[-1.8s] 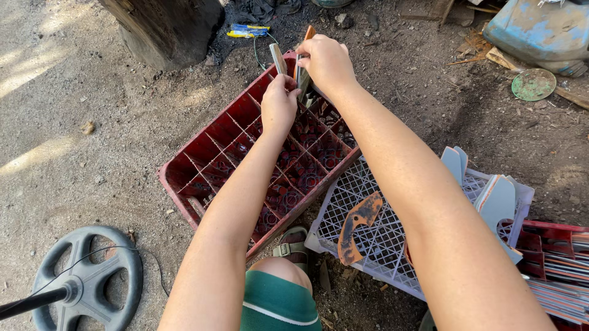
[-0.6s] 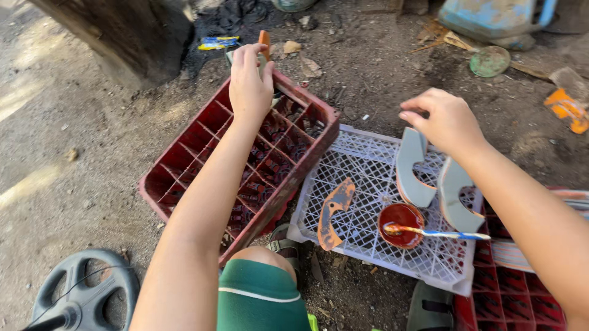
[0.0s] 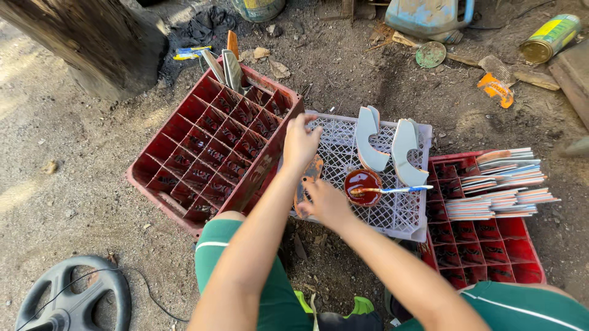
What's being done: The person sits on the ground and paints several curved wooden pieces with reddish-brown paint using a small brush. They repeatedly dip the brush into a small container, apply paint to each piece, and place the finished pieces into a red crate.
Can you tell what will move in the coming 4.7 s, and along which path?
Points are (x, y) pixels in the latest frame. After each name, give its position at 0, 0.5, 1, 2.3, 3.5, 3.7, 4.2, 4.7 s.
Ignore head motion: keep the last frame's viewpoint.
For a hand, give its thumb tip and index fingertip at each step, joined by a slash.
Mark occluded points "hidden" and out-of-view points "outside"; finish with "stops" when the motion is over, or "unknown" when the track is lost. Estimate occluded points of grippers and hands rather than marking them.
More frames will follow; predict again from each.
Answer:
orange and black curved piece: (307, 179) (311, 169) (308, 164) (316, 143) (315, 162) (315, 161) (309, 160) (316, 162)
blue and white toothbrush: (391, 190) (391, 190) (370, 177) (380, 181) (381, 188) (392, 185) (377, 174) (395, 185)
left hand: (322, 129)/(314, 118) (306, 174)/(318, 181) (303, 181)/(312, 182) (301, 162)/(312, 167) (304, 175)/(316, 178) (303, 174)/(316, 178) (301, 174)/(312, 175) (305, 176)/(317, 176)
right hand: (302, 206)/(309, 185) (312, 204)/(314, 186) (392, 182)/(384, 176) (394, 199)/(390, 189) (393, 201)/(390, 193) (409, 201)/(405, 191) (390, 196)/(388, 185) (412, 201)/(409, 192)

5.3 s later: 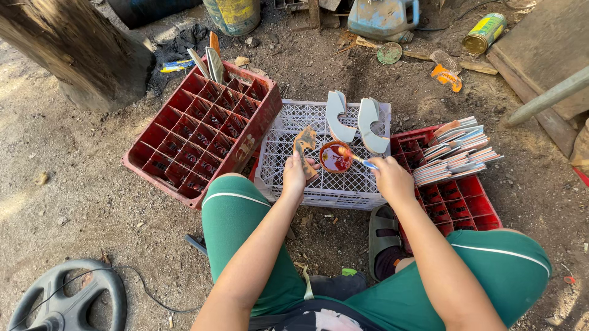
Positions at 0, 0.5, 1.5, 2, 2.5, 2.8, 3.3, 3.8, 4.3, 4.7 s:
orange and black curved piece: (303, 147) (307, 144) (323, 142) (327, 144) (323, 138) (324, 140) (322, 137) (325, 144) stops
blue and white toothbrush: (361, 160) (393, 134) (352, 153) (350, 153) (356, 149) (359, 149) (366, 152) (346, 162) (359, 153) (367, 149)
left hand: (294, 153)/(305, 157) (293, 151)/(303, 152) (307, 150)/(316, 155) (312, 150)/(321, 155) (302, 147)/(312, 151) (305, 147)/(315, 152) (300, 145)/(311, 151) (303, 146)/(317, 153) stops
right hand: (373, 171)/(371, 164) (401, 152)/(403, 139) (355, 162)/(357, 154) (357, 161)/(358, 154) (360, 160)/(360, 153) (361, 160)/(362, 153) (375, 159)/(372, 157) (348, 167)/(349, 158) (359, 162)/(360, 155) (371, 158)/(370, 151)

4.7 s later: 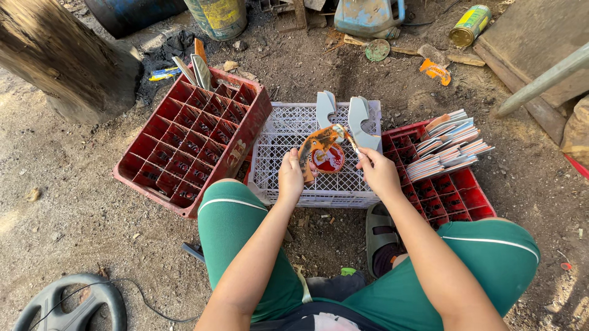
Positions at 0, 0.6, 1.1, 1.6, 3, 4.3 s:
orange and black curved piece: (315, 144) (309, 146) (303, 143) (327, 149) (320, 148) (316, 142)
blue and white toothbrush: (356, 149) (338, 157) (361, 161) (359, 161) (339, 166) (341, 163)
left hand: (292, 149)/(305, 156) (288, 146)/(301, 153) (281, 145)/(296, 149) (310, 152)/(311, 164) (311, 174)/(307, 158) (312, 170)/(304, 155)
right hand: (360, 157)/(359, 151) (345, 166)/(345, 157) (377, 164)/(370, 163) (370, 164)/(365, 161) (355, 169)/(355, 162) (349, 173)/(351, 167)

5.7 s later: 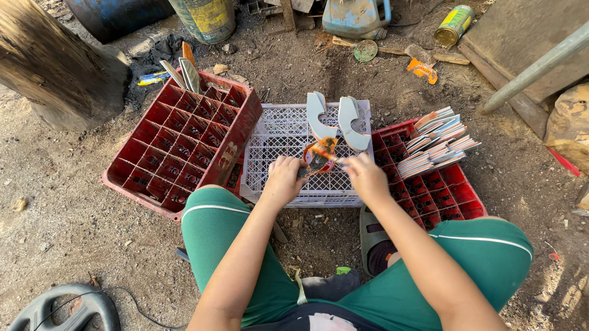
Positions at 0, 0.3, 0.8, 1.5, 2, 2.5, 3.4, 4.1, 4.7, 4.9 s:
orange and black curved piece: (318, 158) (319, 157) (313, 148) (315, 148) (314, 148) (314, 155) (326, 155) (318, 152) (318, 141) (311, 142)
blue and white toothbrush: (338, 160) (351, 154) (353, 146) (333, 165) (336, 164) (346, 156) (357, 147) (350, 154) (387, 135) (341, 170)
left hand: (307, 182)/(305, 165) (308, 182)/(304, 165) (305, 173)/(296, 156) (308, 176)/(299, 160) (306, 176)/(295, 152) (309, 184)/(295, 149) (311, 183)/(295, 144) (307, 181)/(294, 145) (314, 173)/(313, 156) (317, 171)/(318, 156)
right hand: (346, 167)/(346, 161) (356, 159)/(358, 152) (359, 155)/(356, 150) (346, 168)/(342, 162) (338, 173)/(339, 164) (348, 164)/(350, 158) (357, 154)/(358, 147) (351, 159)/(354, 153) (372, 145)/(369, 154) (332, 172)/(328, 181)

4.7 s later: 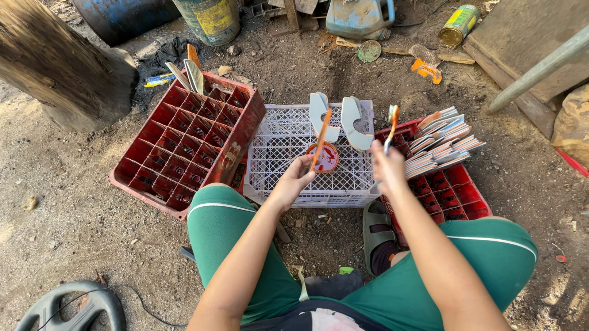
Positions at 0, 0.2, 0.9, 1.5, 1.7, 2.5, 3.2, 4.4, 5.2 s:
orange and black curved piece: (321, 141) (314, 142) (340, 143) (339, 170) (319, 162) (310, 161) (302, 160) (320, 172) (317, 165)
blue and white toothbrush: (390, 134) (344, 169) (392, 133) (364, 142) (350, 160) (332, 180) (338, 160) (336, 167) (338, 174)
left hand: (317, 173)/(316, 156) (320, 171)/(321, 156) (313, 177)/(315, 162) (320, 195)/(320, 178) (309, 190)/(305, 178) (300, 190)/(298, 178) (293, 184)/(290, 180) (307, 190)/(305, 178) (300, 186)/(300, 176)
right hand: (376, 144)/(372, 153) (335, 171)/(331, 180) (375, 143)/(374, 149) (358, 152)/(358, 155) (353, 166)/(353, 167) (334, 183)/(336, 182) (339, 164)/(345, 164) (344, 169)/(350, 168) (346, 169)/(345, 170)

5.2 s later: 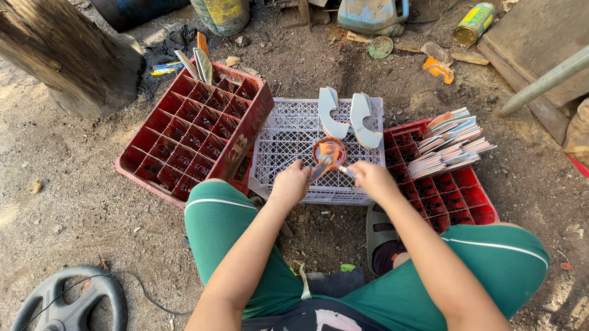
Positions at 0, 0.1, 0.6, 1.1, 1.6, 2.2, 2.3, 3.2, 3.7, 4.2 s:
orange and black curved piece: (325, 162) (327, 160) (326, 161) (330, 162) (333, 167) (323, 160) (323, 158) (310, 165) (308, 163) (316, 165)
blue and white toothbrush: (346, 171) (358, 157) (349, 164) (370, 148) (355, 159) (358, 158) (364, 154) (348, 157) (353, 144) (344, 159)
left hand: (307, 182)/(307, 172) (309, 183)/(308, 172) (308, 180)/(309, 171) (307, 180)/(310, 173) (309, 181)/(311, 176) (308, 178)/(307, 168) (309, 179)/(307, 169) (315, 173)/(313, 165) (299, 164)/(315, 160) (303, 169)/(319, 166)
right hand: (355, 167)/(353, 168) (362, 157)/(361, 158) (354, 168)/(359, 165) (367, 158)/(373, 156) (362, 166)/(367, 161) (359, 166)/(363, 163) (360, 164)/(365, 160) (351, 161)/(357, 159) (356, 151)/(359, 146) (348, 162)/(350, 158)

